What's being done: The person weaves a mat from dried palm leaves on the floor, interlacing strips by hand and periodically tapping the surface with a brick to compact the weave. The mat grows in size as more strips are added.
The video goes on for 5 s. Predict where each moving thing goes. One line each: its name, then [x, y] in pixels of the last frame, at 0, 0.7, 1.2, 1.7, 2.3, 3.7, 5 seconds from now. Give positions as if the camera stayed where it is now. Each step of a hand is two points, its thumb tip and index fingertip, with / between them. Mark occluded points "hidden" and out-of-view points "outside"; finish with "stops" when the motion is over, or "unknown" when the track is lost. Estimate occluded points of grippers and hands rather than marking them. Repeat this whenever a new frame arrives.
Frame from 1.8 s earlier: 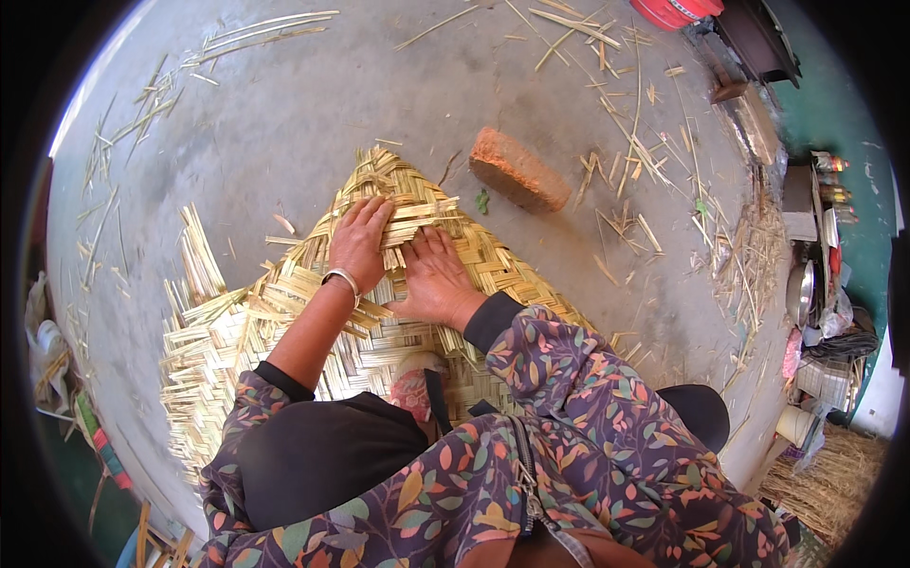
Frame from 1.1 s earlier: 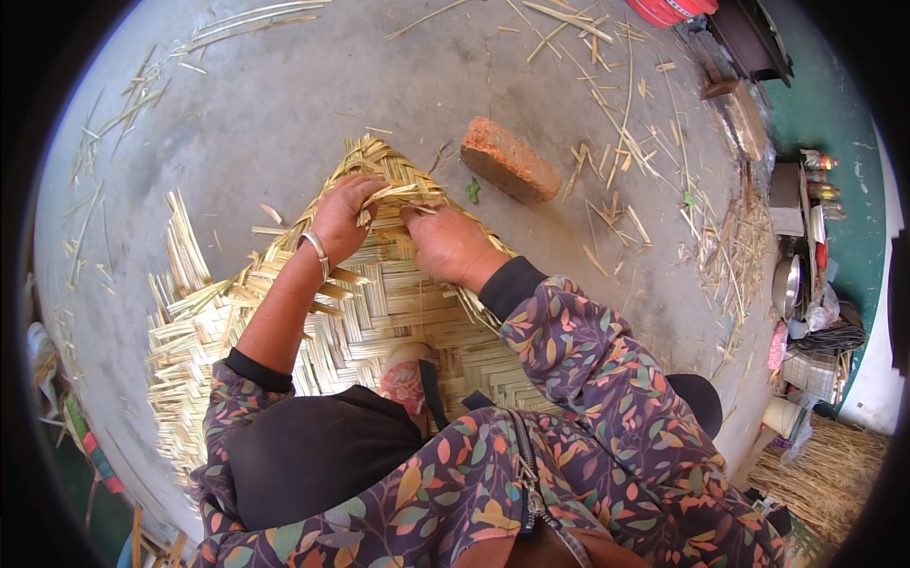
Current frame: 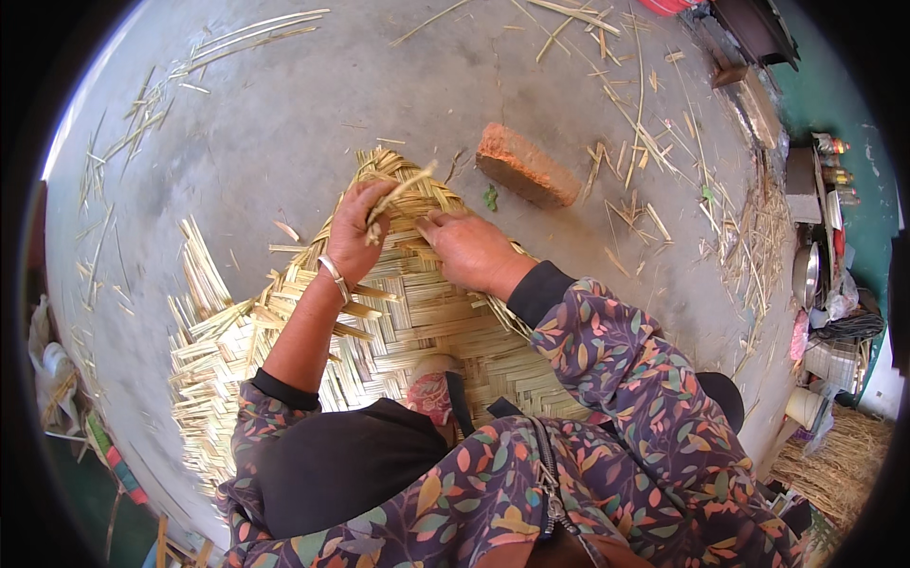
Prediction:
woven palm leaf mat: [384, 315] [384, 305] [391, 306] [414, 300] [441, 298] [414, 310] [410, 299]
left hand: [385, 213]/[392, 184] [400, 233]/[411, 193] [401, 224]/[405, 196] [400, 209]/[412, 205] [431, 243]/[448, 221] [415, 188]/[413, 184] [403, 169]/[401, 166]
right hand: [440, 247]/[427, 231] [443, 241]/[420, 218] [446, 240]/[429, 227] [462, 221]/[448, 216] [477, 222]/[465, 210] [461, 245]/[458, 230] [456, 246]/[449, 217]

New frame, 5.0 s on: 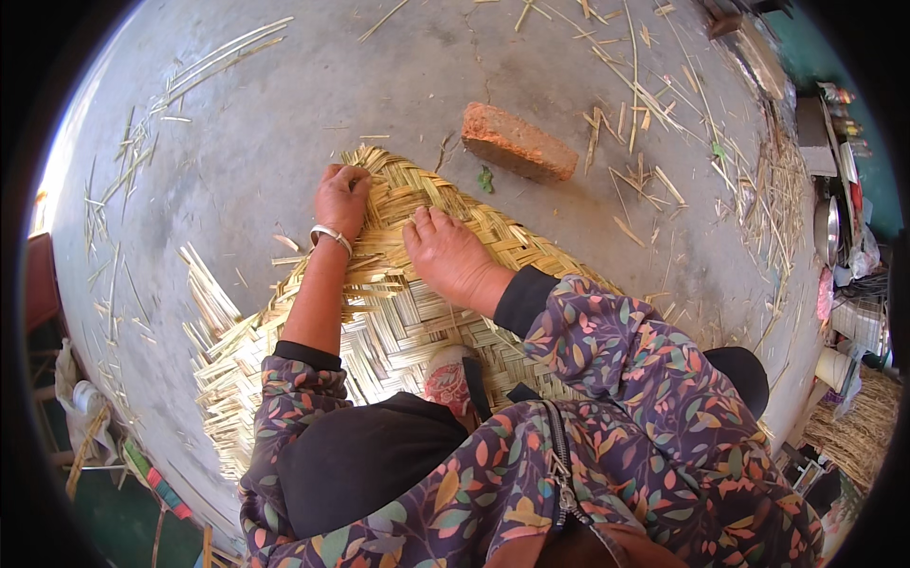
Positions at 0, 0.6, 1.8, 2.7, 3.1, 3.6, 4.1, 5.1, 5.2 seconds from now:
woven palm leaf mat: [391, 312] [389, 309] [391, 300] [388, 296] [390, 299] [395, 315] [412, 304] [420, 316] [421, 314]
left hand: [366, 179]/[364, 177] [368, 184]/[368, 179] [356, 181]/[348, 163] [369, 190]/[353, 168] [375, 192]/[360, 170] [382, 204]/[356, 182] [397, 190]/[366, 177] [394, 193]/[373, 181] [395, 193]/[375, 181]
right hand: [427, 253]/[416, 224] [423, 245]/[417, 232] [410, 273]/[402, 238] [410, 267]/[403, 233] unknown

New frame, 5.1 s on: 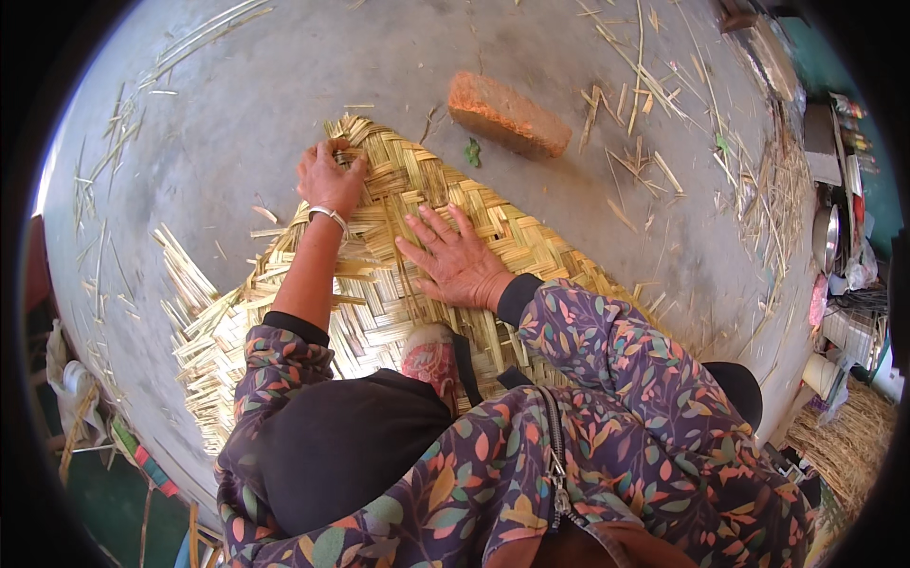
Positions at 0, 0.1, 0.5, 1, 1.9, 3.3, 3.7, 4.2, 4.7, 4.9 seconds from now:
red brick: [508, 115] [508, 115] [508, 115] [508, 115] [508, 115] [475, 118] [288, 73] [270, 73] [323, 97] [335, 106]
woven palm leaf mat: [384, 291] [385, 290] [379, 293] [377, 300] [375, 307] [348, 320] [329, 295] [313, 301] stops
left hand: [363, 158]/[341, 144] [364, 158]/[344, 145] [359, 161]/[338, 148] [350, 170]/[333, 155] [350, 173]/[331, 155] [381, 265]/[381, 234] [368, 253]/[372, 223] [347, 259]/[351, 229] [355, 252]/[359, 223] [355, 260]/[360, 230]
right hand: [419, 281]/[401, 244] [419, 281]/[401, 247] [404, 290]/[395, 251] [391, 280]/[392, 247] [400, 289]/[388, 248] [407, 158]/[414, 86] [199, 157]/[165, 95] [167, 179]/[122, 135] [231, 173]/[203, 113] [255, 184]/[230, 127]

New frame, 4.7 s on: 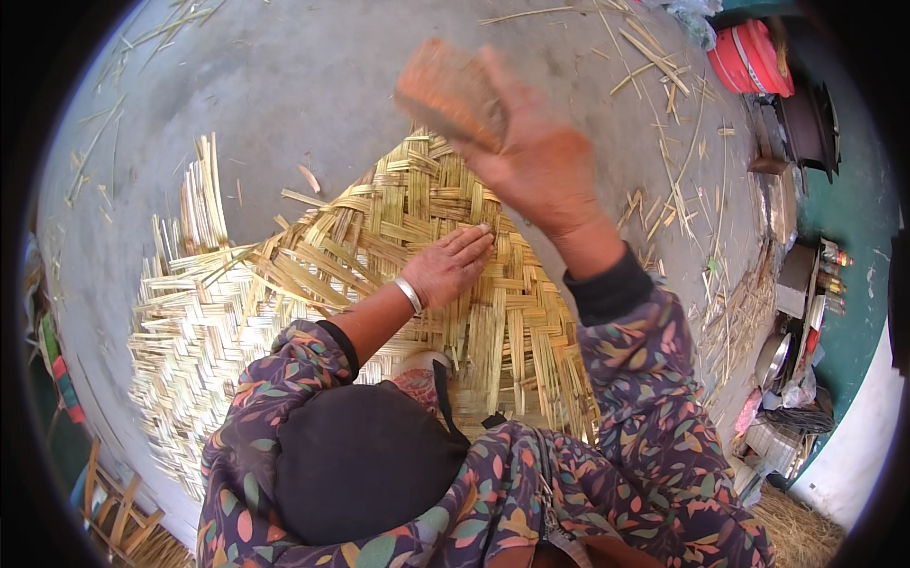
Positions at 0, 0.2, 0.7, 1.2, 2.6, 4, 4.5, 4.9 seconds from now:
red brick: [452, 97] [455, 112] [542, 138] [570, 213] [713, 327] [548, 429] [433, 357] [405, 299]
woven palm leaf mat: [378, 293] [380, 297] [435, 313] [462, 334] [643, 412] [347, 305] [347, 305] [251, 355]
left hand: [473, 274]/[489, 248] [470, 281]/[486, 256] [491, 276]/[514, 253] [512, 292]/[536, 271] [663, 360]/[660, 346] outside/[346, 567] [92, 326]/[103, 330] [133, 307]/[144, 301]
right hand: [468, 146]/[493, 63] [457, 167]/[474, 93] [550, 200]/[593, 131] [581, 268]/[626, 208] [719, 346]/[727, 327] [552, 497]/[580, 476] [396, 418]/[418, 401] [357, 337]/[371, 307]

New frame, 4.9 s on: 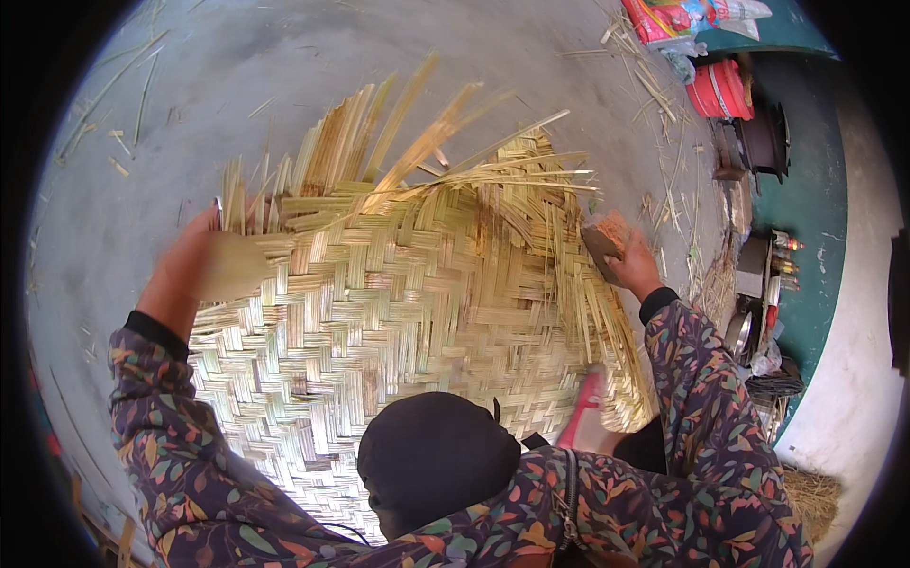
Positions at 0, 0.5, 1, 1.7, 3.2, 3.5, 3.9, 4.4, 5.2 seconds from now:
red brick: [606, 244] [635, 198] [549, 194] [574, 183] [308, 344] [290, 326] [301, 345] [291, 423] [253, 432]
woven palm leaf mat: [405, 312] [469, 352] [487, 346] hidden [305, 488] [276, 467] [295, 494] [341, 487] [362, 453]
left hand: [265, 214]/[273, 215] [495, 302]/[481, 235] [513, 318]/[513, 264] unknown
right hand: [608, 261]/[630, 236] [642, 213]/[640, 171] [574, 198]/[554, 170] [594, 192]/[586, 157] [343, 350]/[298, 318] [321, 331]/[283, 297] [325, 355]/[296, 320] [322, 430]/[277, 403] [282, 425]/[246, 415]

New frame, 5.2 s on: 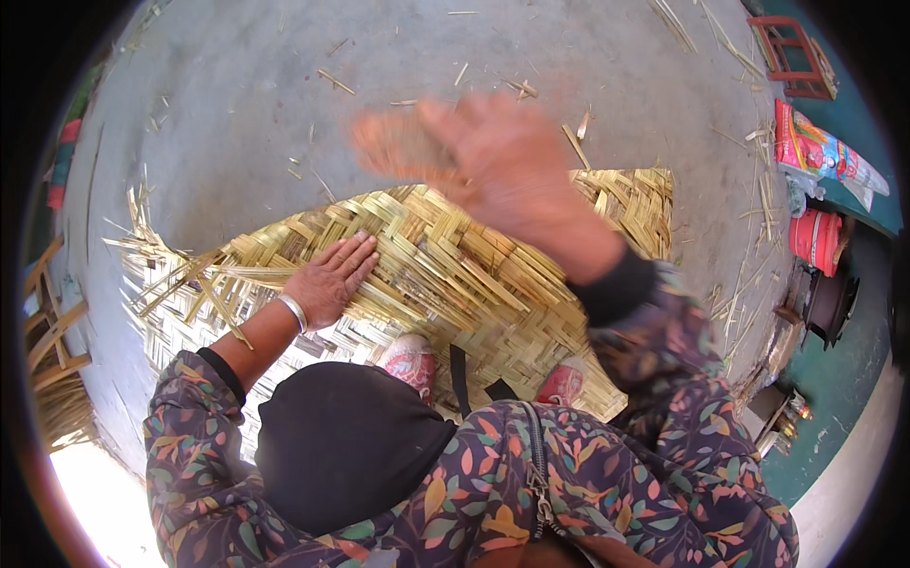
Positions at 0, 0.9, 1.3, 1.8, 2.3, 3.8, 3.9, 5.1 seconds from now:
red brick: [408, 145] [367, 205] [381, 279] [318, 299] [191, 297] [145, 336] [146, 336] [112, 290]
woven palm leaf mat: [412, 312] [435, 323] [436, 426] [364, 460] [231, 379] [265, 367] [265, 366] [207, 363]
left hand: [348, 285]/[372, 250] [383, 307]/[415, 266] [390, 372]/[433, 328] unknown
right hand: [443, 163]/[429, 117] [407, 216]/[392, 186] [421, 289]/[404, 251] [380, 331]/[356, 268] [213, 313]/[185, 277] [161, 346]/[144, 326] [159, 344]/[142, 324] [120, 294]/[111, 279]

